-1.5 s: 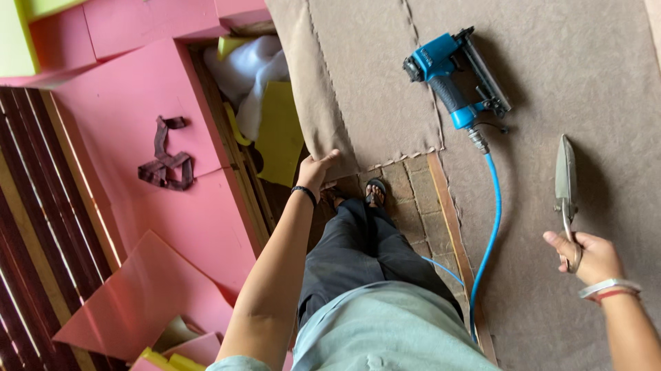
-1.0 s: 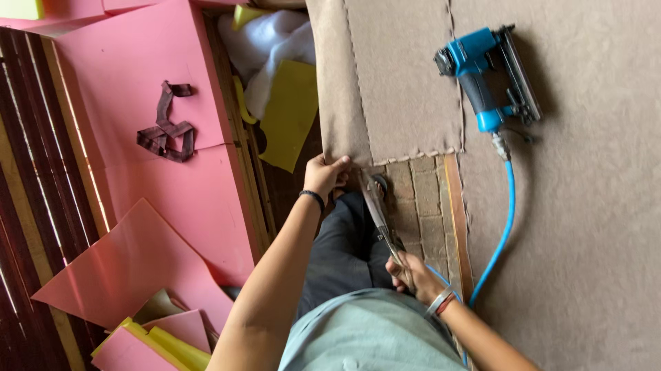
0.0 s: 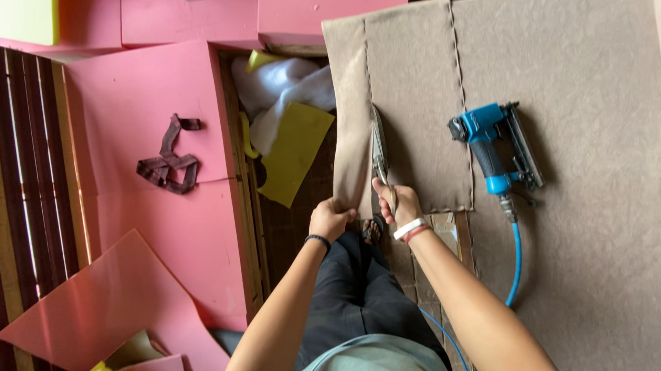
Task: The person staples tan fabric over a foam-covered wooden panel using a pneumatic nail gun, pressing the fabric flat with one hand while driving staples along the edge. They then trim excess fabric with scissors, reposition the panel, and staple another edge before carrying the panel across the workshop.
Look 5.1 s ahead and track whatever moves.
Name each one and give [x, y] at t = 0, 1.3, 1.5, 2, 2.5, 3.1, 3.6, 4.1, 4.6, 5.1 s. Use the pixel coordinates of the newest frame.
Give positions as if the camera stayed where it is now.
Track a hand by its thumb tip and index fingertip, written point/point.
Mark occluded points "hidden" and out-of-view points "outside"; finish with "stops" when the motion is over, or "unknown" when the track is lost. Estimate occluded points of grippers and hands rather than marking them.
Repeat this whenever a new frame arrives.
brass-handled scissors: [381, 165] [375, 104] [372, 89] [367, 67] [353, 17] [409, 104] [333, 146] [314, 143] [278, 114] [305, 84]
long tan fabric strip: [350, 118] [348, 62] [346, 63] [342, 53] [306, 57] hidden hidden hidden hidden hidden
square tan fabric piece: hidden hidden hidden hidden hidden [394, 44] [376, 61] [372, 76] [373, 52] [373, 65]
left hand: [355, 212]/[349, 211] [352, 54]/[353, 58] [349, 65]/[347, 64] [347, 80]/[342, 78] [297, 85]/[299, 80] [368, 62]/[376, 52] [419, 84]/[420, 87] [418, 101]/[417, 104] [390, 47]/[399, 55] [383, 35]/[374, 55]
right hand: [376, 180]/[384, 201] [368, 122]/[380, 146] [368, 108]/[376, 128] [356, 83]/[371, 103] [340, 37]/[350, 60] [380, 106]/[369, 129] [305, 140]/[291, 152] [282, 134]/[272, 150] [246, 105]/[240, 122] [276, 64]/[273, 84]

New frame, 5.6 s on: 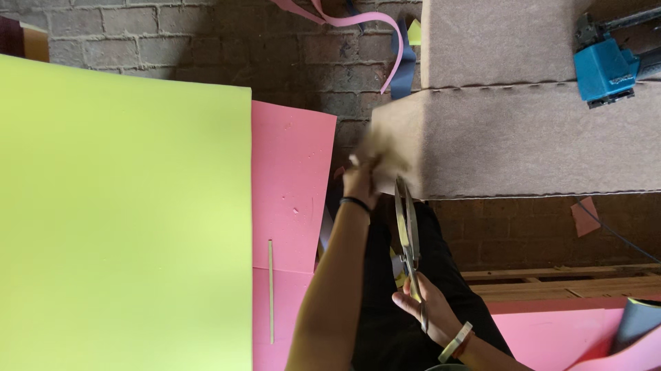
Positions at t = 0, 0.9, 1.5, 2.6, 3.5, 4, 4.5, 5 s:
brass-handled scissors: [410, 258] [391, 195] [388, 154] [400, 212] [398, 158] [396, 139] [468, 147] [520, 7]
square tan fabric piece: [384, 144] [348, 149] [339, 144] [209, 104] stops
tiny fabric trimming: hidden hidden hidden [387, 146] [381, 158] [371, 168] [314, 156] hidden
left hand: [377, 154]/[378, 158] [347, 160]/[342, 157] [335, 161]/[330, 167] [383, 154]/[380, 155] [374, 161]/[376, 156] [368, 176]/[372, 172] [308, 179]/[306, 172] [370, 126]/[362, 119]
right hand: [394, 293]/[407, 295] [369, 225]/[379, 237] [366, 171]/[376, 194] [381, 239]/[388, 246] [382, 179]/[395, 202] [380, 159]/[388, 182] [445, 173]/[451, 198] [484, 55]/[486, 52]

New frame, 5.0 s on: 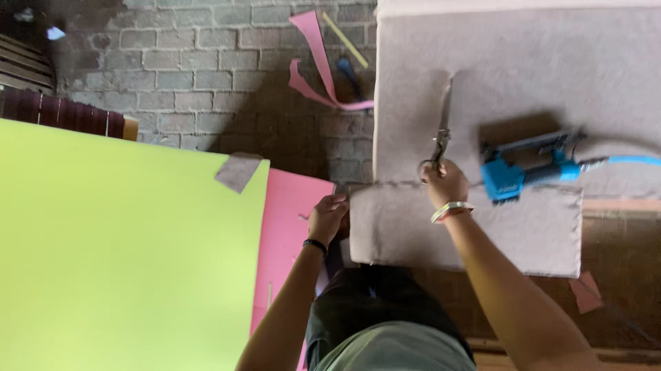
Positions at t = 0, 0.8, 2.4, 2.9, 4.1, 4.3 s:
blue pneumatic nail gun: [527, 165] [508, 173] [399, 308] [341, 169] [356, 149] [356, 195]
left hand: [346, 203]/[343, 197] [389, 163]/[385, 151] [409, 91]/[421, 76] [399, 137]/[428, 135] [417, 121]/[427, 128] [394, 124]/[413, 130]
right hand: [426, 161]/[429, 159] [498, 197]/[501, 160] [389, 310]/[405, 325] [355, 173]/[352, 163] [370, 158]/[366, 155] [369, 202]/[371, 191]

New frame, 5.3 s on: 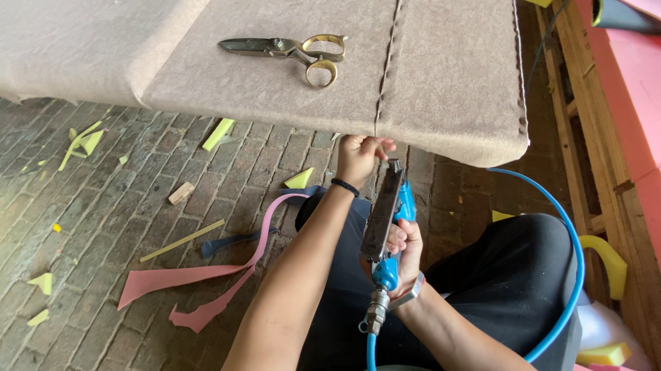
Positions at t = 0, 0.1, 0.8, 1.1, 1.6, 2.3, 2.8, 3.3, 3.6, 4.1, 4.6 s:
blue pneumatic nail gun: [390, 222] [387, 219] [379, 204] [378, 202] [423, 210] [526, 188] [520, 175] [512, 168] [497, 184] [517, 210] [568, 161]
left hand: [385, 128]/[390, 131] [386, 126]/[390, 128] [393, 139]/[392, 131] [392, 137]/[393, 128] [364, 149]/[370, 138] [477, 164]/[510, 126] [483, 174]/[495, 112] [482, 170]/[491, 109] [474, 156]/[488, 109] [471, 158]/[506, 109] [484, 159]/[518, 148]
right hand: [403, 218]/[408, 240] [401, 215]/[405, 237] [386, 193]/[379, 190] [385, 189]/[383, 190] [437, 199]/[424, 205] [482, 176]/[502, 181] [477, 169]/[494, 171] [471, 164]/[488, 165] [485, 182]/[482, 187] [514, 207]/[507, 210] [512, 164]/[531, 161]

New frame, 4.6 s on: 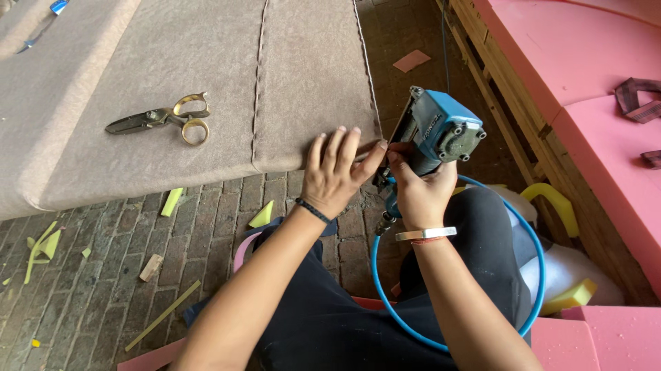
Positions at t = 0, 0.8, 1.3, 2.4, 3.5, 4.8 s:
blue pneumatic nail gun: [434, 134] [423, 122] [431, 138] [420, 118] [415, 148] [380, 218]
left hand: [372, 153]/[383, 138] [353, 132]/[347, 137] [354, 136]/[347, 138] [360, 142]/[353, 146] [368, 153]/[371, 106] [357, 143]/[356, 111]
right hand: [393, 152]/[406, 144] [390, 146]/[398, 141] [393, 159]/[403, 153] [389, 139]/[398, 134] [380, 162]/[393, 159] [402, 209]/[397, 221]

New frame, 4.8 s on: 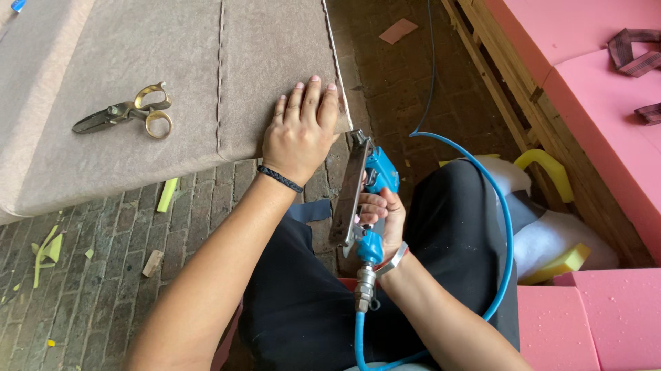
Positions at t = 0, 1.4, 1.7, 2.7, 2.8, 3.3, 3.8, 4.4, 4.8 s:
blue pneumatic nail gun: [365, 198] [334, 197] [325, 194] [282, 196] [278, 197] [327, 192] [356, 184] outside outside
left hand: [334, 121]/[329, 87] [293, 120]/[309, 93] [294, 119]/[310, 92] [241, 140]/[263, 92] [229, 130]/[256, 86] [273, 100]/[271, 65] [319, 75]/[320, 46] [331, 107]/[340, 83] [337, 118]/[340, 94]
right hand: [386, 187]/[382, 199] [349, 190]/[354, 206] [339, 187]/[344, 200] [294, 186]/[299, 197] [291, 187]/[294, 196] [336, 182]/[341, 193] [374, 173]/[364, 178] outside outside

